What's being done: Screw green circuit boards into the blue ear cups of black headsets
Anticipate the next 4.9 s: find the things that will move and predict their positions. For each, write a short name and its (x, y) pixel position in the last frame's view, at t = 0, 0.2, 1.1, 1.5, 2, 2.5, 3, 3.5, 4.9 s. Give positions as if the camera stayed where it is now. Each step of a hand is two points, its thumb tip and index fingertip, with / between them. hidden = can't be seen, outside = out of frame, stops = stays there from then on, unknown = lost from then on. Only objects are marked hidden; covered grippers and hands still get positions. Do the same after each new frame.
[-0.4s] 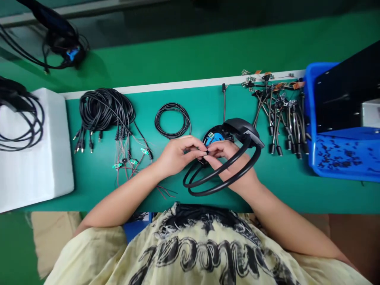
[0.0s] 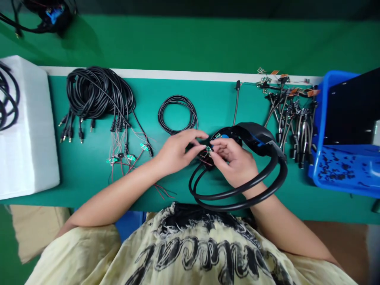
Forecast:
black headset with blue ear cup: (239, 157) (239, 156) (239, 157) (238, 158) (238, 157) (236, 156) (229, 160) (231, 159) (217, 153)
coiled black cable with green circuit board: (178, 116) (177, 117) (162, 136) (163, 136) (164, 136) (168, 135) (167, 136) (168, 136) (175, 132)
left hand: (201, 146)/(206, 138) (186, 139)/(189, 131) (218, 158)/(217, 157) (216, 157)/(215, 159) (211, 155)/(212, 157) (221, 162)/(217, 154) (222, 163)/(223, 156) (222, 165)/(223, 156) (228, 144)/(227, 139)
right hand: (212, 154)/(210, 144) (216, 151)/(213, 143) (221, 156)/(217, 149) (219, 156)/(215, 150) (214, 156)/(212, 149) (217, 159)/(216, 152) (236, 151)/(230, 141) (238, 154)/(231, 153) (233, 170)/(232, 139)

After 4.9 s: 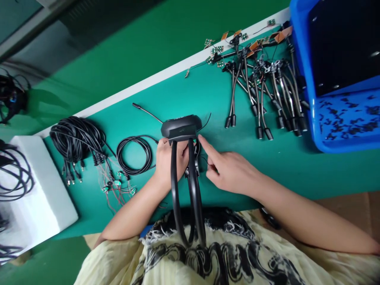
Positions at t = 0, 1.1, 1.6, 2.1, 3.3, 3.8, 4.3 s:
black headset with blue ear cup: (184, 158) (183, 159) (179, 157) (175, 156) (174, 156) (174, 158) (183, 153)
right hand: (211, 167)/(198, 137) (210, 164)/(197, 133) (264, 139)/(266, 114) unknown

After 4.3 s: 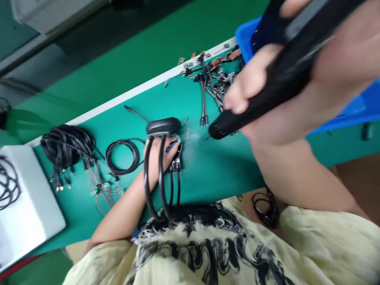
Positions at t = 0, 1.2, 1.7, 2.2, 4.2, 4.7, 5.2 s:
black headset with blue ear cup: (164, 152) (164, 157) (160, 156) (159, 156) (167, 163) (168, 160) (172, 158)
black electric screwdriver: (291, 70) hidden (162, 82) hidden hidden (179, 80) (228, 71)
left hand: (178, 144)/(176, 139) (176, 144)/(175, 144) (176, 144)/(175, 143) (177, 144)/(176, 138) (189, 144)/(184, 137) stops

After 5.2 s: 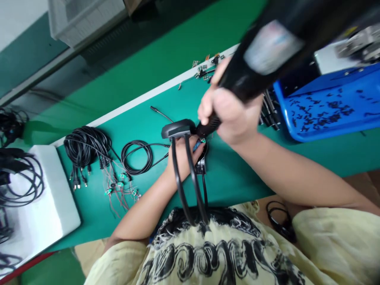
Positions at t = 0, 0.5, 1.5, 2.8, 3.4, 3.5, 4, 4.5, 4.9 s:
black headset with blue ear cup: (187, 157) (193, 156) (199, 155) (193, 158) (189, 142) (185, 143) (182, 144) stops
coiled black cable with green circuit board: (137, 157) (137, 157) (136, 157) (146, 158) (151, 152) (154, 147) (154, 137) (155, 134) (155, 133)
black electric screwdriver: (267, 54) (348, 74) stops
left hand: (203, 142)/(199, 135) (203, 144)/(201, 137) (170, 155)/(169, 148) (183, 160)/(187, 155) (192, 144)/(191, 120) (194, 147)/(189, 119) (196, 151)/(179, 119) (196, 151)/(177, 119) (196, 151)/(181, 120)
right hand: (248, 51)/(239, 52) (221, 152)/(214, 141) (201, 158)/(191, 142) (195, 160)/(190, 155) (194, 133)/(194, 135) (192, 128)/(192, 129) (192, 135)/(185, 126) (190, 119)/(193, 118) (192, 120)/(193, 118)

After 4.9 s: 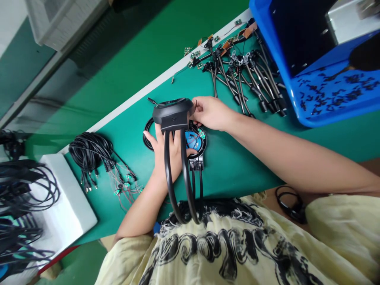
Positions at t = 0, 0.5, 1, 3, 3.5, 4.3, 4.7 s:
black headset with blue ear cup: (180, 146) (186, 144) (186, 143) (21, 168) (42, 178) stops
coiled black cable with green circuit board: (153, 135) (154, 133) (153, 133) outside hidden hidden hidden
black headset with blue ear cup: (28, 185) (28, 185) (28, 185) (28, 185) (170, 214) (178, 148) (169, 149)
left hand: (196, 148)/(177, 118) (196, 150)/(191, 124) (195, 149)/(192, 125) outside outside (177, 171)/(177, 156) (163, 158)/(169, 157)
right hand: (188, 118)/(190, 116) (191, 117)/(192, 114) (199, 119)/(198, 118) (168, 166)/(154, 147) unknown

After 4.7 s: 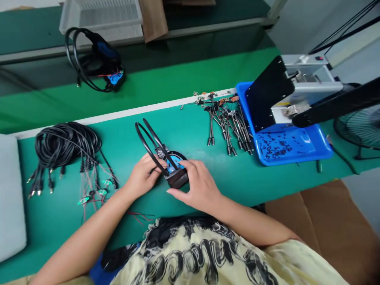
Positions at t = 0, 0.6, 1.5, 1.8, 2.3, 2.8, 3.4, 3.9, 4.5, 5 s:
black headset with blue ear cup: (166, 160) (169, 161) (170, 160) (170, 160) (170, 159) (169, 158) (178, 169) stops
black microphone boom with circuit board: hidden hidden (235, 123) (243, 121) (212, 133) (171, 122) (191, 129) (182, 127) (180, 127) (180, 131)
left hand: (163, 165)/(167, 166) (131, 182)/(133, 173) (165, 150)/(168, 147) (170, 151)/(172, 148) (173, 135)/(176, 127) (172, 134)/(178, 142) (190, 147)/(195, 155) (182, 137)/(190, 146) (179, 134)/(189, 142) (183, 157)/(176, 142)
right hand: (171, 190)/(181, 163) (170, 193)/(179, 163) (237, 121)/(235, 107) (244, 122)/(239, 111) (221, 127)/(213, 128) (188, 164)/(182, 147) (208, 179)/(203, 165) (191, 169)/(191, 157) (188, 166)/(187, 159) (198, 159)/(193, 157)

